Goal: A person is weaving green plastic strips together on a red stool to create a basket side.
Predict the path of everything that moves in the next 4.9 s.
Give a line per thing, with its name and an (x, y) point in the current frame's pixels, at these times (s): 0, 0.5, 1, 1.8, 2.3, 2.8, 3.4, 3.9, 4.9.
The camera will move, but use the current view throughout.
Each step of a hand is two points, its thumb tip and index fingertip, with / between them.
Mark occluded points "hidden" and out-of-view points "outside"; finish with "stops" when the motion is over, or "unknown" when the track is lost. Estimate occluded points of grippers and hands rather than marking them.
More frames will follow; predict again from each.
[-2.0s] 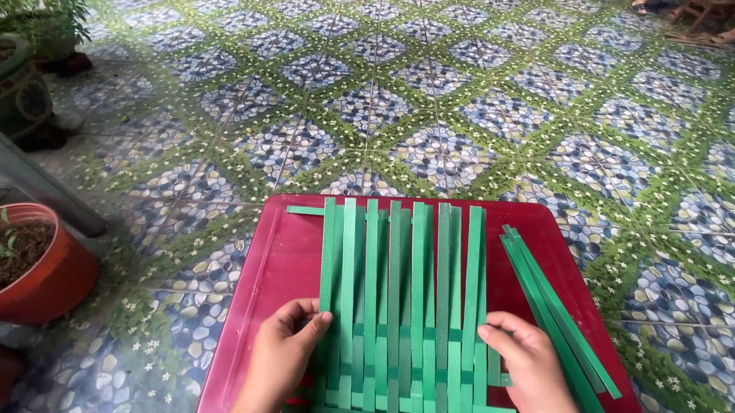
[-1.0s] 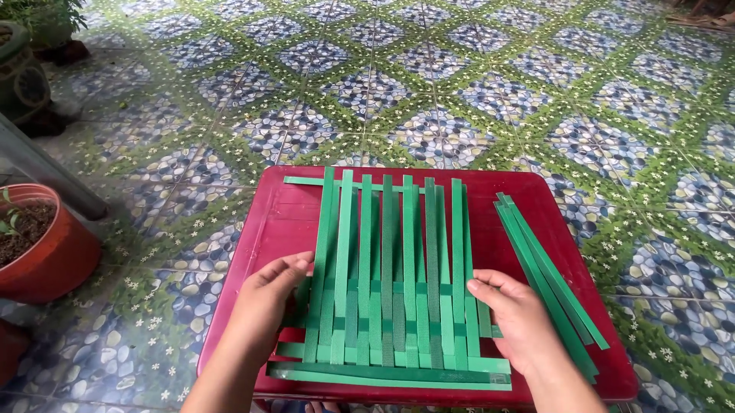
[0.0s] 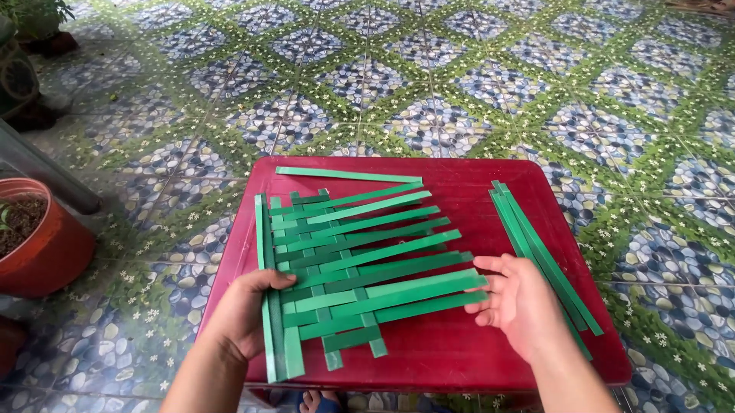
single green plastic strip: hidden hidden hidden (533, 270) (493, 284) (486, 288) (484, 289) (485, 287) (478, 285)
left hand: (291, 284)/(314, 270) (281, 269)/(264, 249) (360, 300)/(365, 278) (380, 323)/(385, 310) (391, 333)/(399, 318) (321, 280)/(336, 266) (395, 350)/(398, 325) (403, 345)/(399, 328) (403, 335)/(403, 318)
right hand: (505, 258)/(472, 262) (465, 291)/(459, 312) (536, 267)/(533, 265) (535, 279)/(534, 282) (487, 273)/(485, 283) (482, 278)/(476, 292) (475, 277)/(476, 291) (478, 276)/(480, 290) (477, 287)/(475, 289)

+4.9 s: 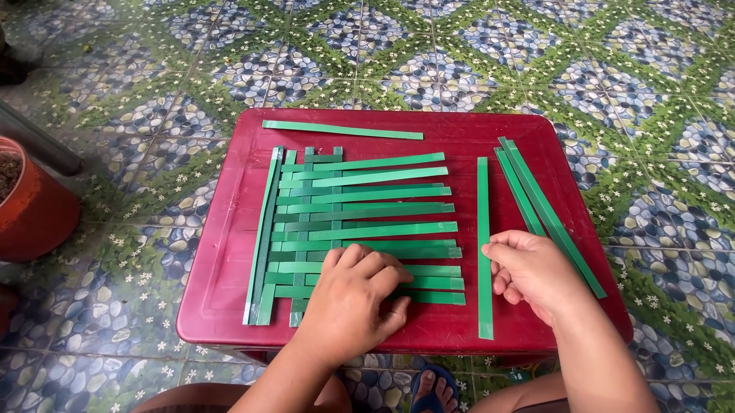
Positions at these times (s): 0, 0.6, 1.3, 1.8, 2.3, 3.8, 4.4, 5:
single green plastic strip: (485, 248) (486, 246) (485, 248) (484, 247) (484, 246) (474, 260) (464, 258) (462, 259)
left hand: (406, 298)/(406, 281) (409, 304)/(409, 290) (409, 305)/(414, 286) (409, 305)/(414, 284) (411, 305)/(414, 282) (414, 305)/(413, 287) (415, 306)/(412, 288) (420, 306)/(413, 259)
right hand: (484, 249)/(481, 251) (486, 247)/(483, 250) (482, 243)/(483, 232) (481, 243)/(482, 240) (480, 242)/(481, 237) (476, 266)/(486, 283) (462, 283)/(469, 275) (460, 285)/(468, 272)

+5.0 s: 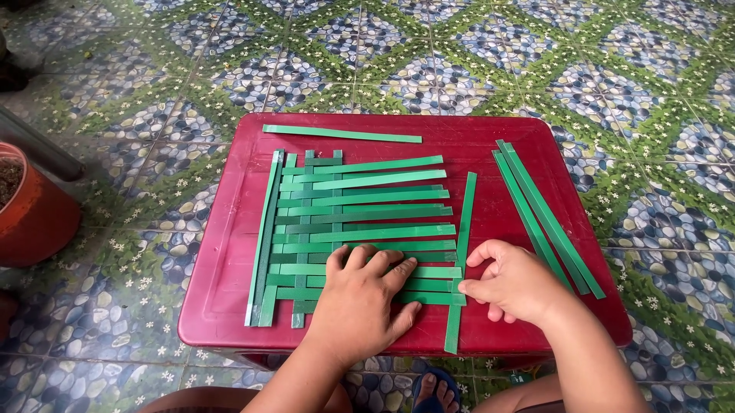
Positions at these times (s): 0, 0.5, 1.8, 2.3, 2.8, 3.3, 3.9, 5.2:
left hand: (420, 307)/(413, 261) (419, 307)/(412, 262) (420, 309)/(411, 263) (419, 309)/(410, 263) (422, 305)/(412, 246) (427, 292)/(404, 237) (416, 241)/(439, 232) (416, 242)/(439, 235)
right hand: (460, 286)/(468, 273) (462, 287)/(460, 246) (442, 340)/(461, 245) (442, 341)/(454, 234) (443, 342)/(450, 243) (441, 341)/(449, 244) (446, 338)/(455, 245) (442, 336)/(448, 241)

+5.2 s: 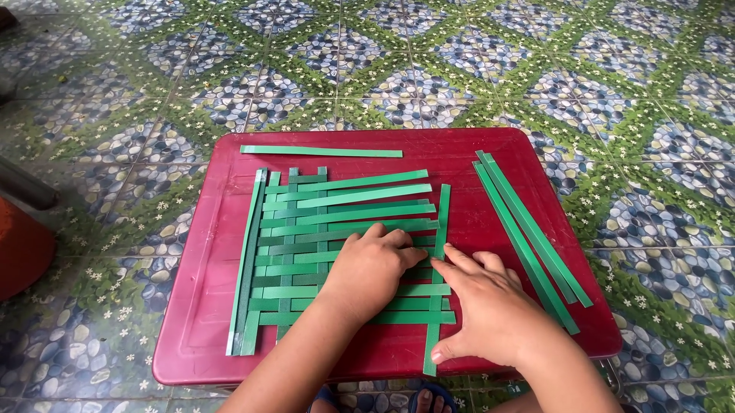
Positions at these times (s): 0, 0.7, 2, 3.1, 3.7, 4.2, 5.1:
single green plastic strip: (438, 276) (439, 277) (463, 283) (453, 276) (443, 272) stops
left hand: (402, 263)/(424, 254) (397, 251)/(401, 246) (409, 246)/(399, 235) (401, 240)/(397, 245) (408, 251)/(396, 243) (402, 244)/(398, 244) (401, 242)/(407, 246)
right hand: (432, 361)/(434, 260) (433, 362)/(433, 260) (454, 372)/(453, 262) (444, 363)/(445, 261) (435, 343)/(437, 268) (432, 346)/(438, 267) (431, 363)/(438, 266)

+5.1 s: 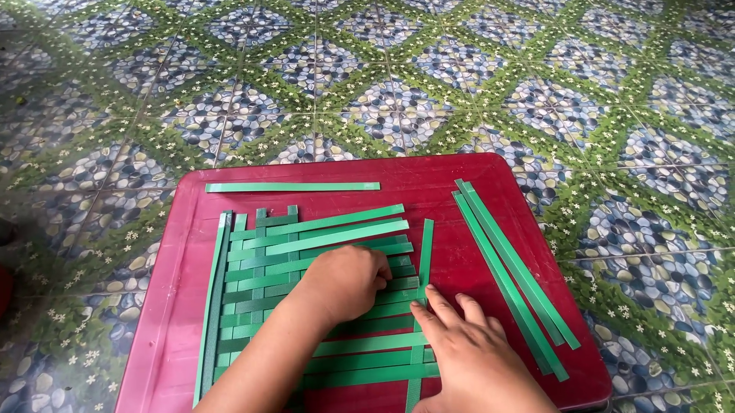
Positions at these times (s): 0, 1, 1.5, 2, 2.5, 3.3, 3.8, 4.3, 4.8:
left hand: (376, 281)/(383, 283) (385, 277)/(386, 275) (390, 296)/(384, 291) (389, 298)/(386, 289) (385, 290)/(386, 280) (363, 270)/(356, 267) (373, 277)/(364, 280) (373, 277)/(364, 282) (374, 273)/(367, 272)
right hand: outside/(414, 305) outside/(413, 307) outside/(411, 306) outside/(409, 308) outside/(409, 310) outside/(408, 313) outside/(408, 306) outside/(405, 309) (405, 392)/(408, 275)

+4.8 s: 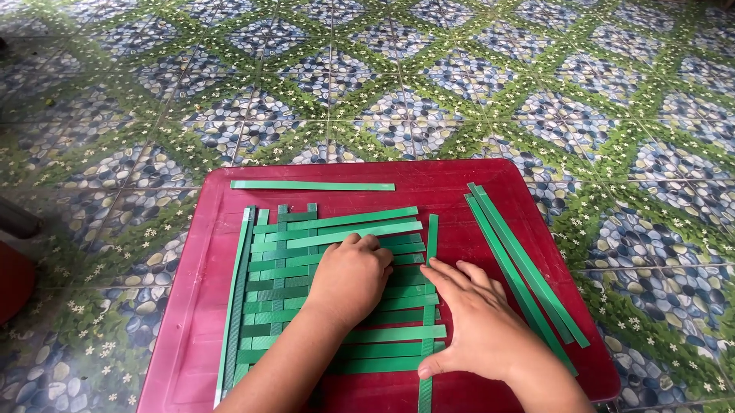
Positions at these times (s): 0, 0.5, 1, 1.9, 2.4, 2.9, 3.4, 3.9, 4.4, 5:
left hand: (389, 266)/(382, 266) (377, 262)/(370, 252) (372, 259)/(370, 249) (381, 262)/(371, 258) (380, 264)/(373, 255) (381, 265)/(373, 252) (382, 266)/(374, 252) (384, 264)/(389, 257) (403, 267)/(408, 246) (403, 267)/(411, 246)
right hand: (418, 379)/(422, 268) (419, 377)/(422, 275) (418, 379)/(422, 282) (418, 380)/(420, 283) (418, 379)/(419, 284) stops

